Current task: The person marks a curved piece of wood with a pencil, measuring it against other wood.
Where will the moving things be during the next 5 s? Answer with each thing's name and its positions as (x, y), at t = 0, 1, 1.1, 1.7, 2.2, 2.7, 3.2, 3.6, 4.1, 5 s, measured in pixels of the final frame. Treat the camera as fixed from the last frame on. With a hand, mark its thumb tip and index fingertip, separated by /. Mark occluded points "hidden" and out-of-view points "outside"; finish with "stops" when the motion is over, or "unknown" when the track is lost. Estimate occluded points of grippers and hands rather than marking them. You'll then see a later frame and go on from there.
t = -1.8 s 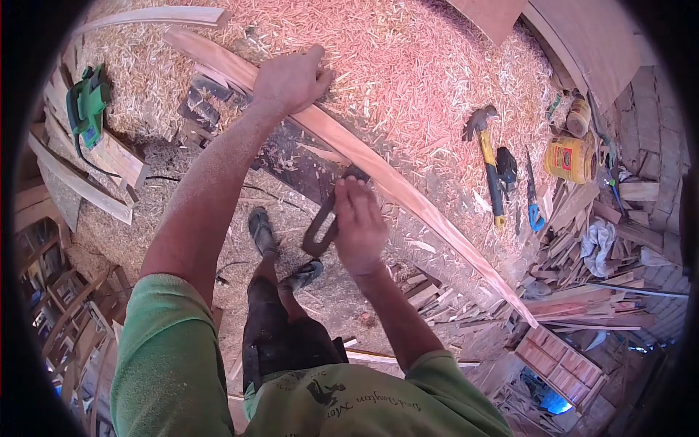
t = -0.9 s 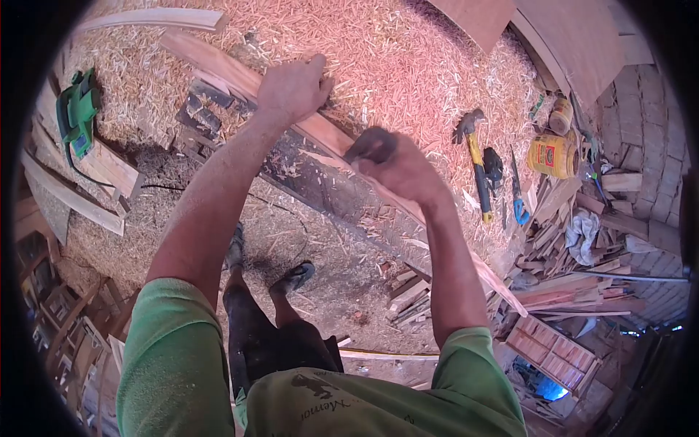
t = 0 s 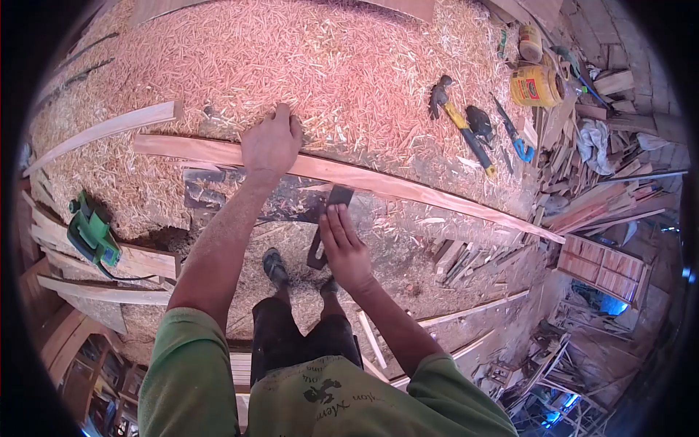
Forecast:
slotted metal plane blade: (329, 226) (338, 181) (338, 181) (298, 212) (287, 191) (280, 163) (259, 170) (246, 183) (262, 201) (337, 167)
left hand: (293, 120)/(284, 121) (219, 99)/(211, 100) stops
right hand: (335, 240)/(322, 214) (319, 186)/(312, 175) (317, 185)/(310, 175) (303, 199)/(289, 182) (270, 185)/(262, 173) (267, 177)/(260, 163) (242, 174)/(237, 165) (236, 183)/(227, 170) (254, 189)/(244, 178) (324, 180)/(314, 172)

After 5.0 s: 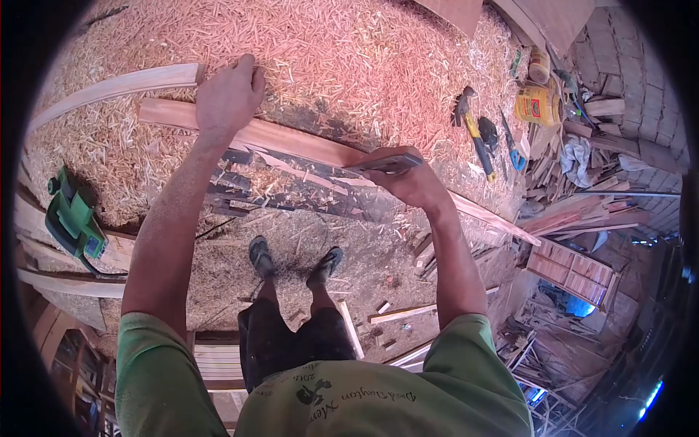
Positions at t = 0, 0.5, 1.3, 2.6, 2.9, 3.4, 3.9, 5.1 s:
slotted metal plane blade: (384, 164) (364, 215) (408, 197) (400, 171) (416, 176) (413, 163) (421, 179) (431, 235)
left hand: (259, 71)/(245, 73) (260, 71)/(246, 71) (259, 69)/(244, 72) (262, 69)/(245, 72) (261, 70)/(245, 72) (281, 98)/(272, 94) (283, 99)/(268, 96) (311, 161)/(302, 123)
right hand: (369, 175)/(359, 165) (363, 210)/(356, 190) (389, 193)/(387, 182) (386, 181)/(378, 170) (391, 177)/(385, 167) (412, 137)/(387, 151) (405, 157)/(383, 168) (423, 226)/(412, 216)

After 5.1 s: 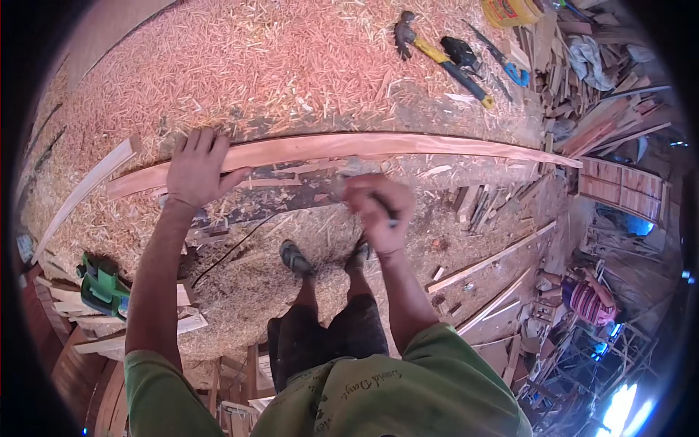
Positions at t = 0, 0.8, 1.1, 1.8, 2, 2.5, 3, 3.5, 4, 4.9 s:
slotted metal plane blade: (381, 204) (391, 160) (382, 161) (384, 139) (378, 137) (373, 152) (353, 130) (351, 143) (352, 150) (339, 134)
right hand: (363, 198)/(349, 188) (412, 149)/(383, 147) (412, 150)/(379, 147) (395, 104)/(365, 122) (404, 93)/(381, 111) (397, 128)/(366, 136) (359, 83)/(340, 110) (361, 97)/(344, 118) (365, 117)/(340, 132) (339, 87)/(320, 115)

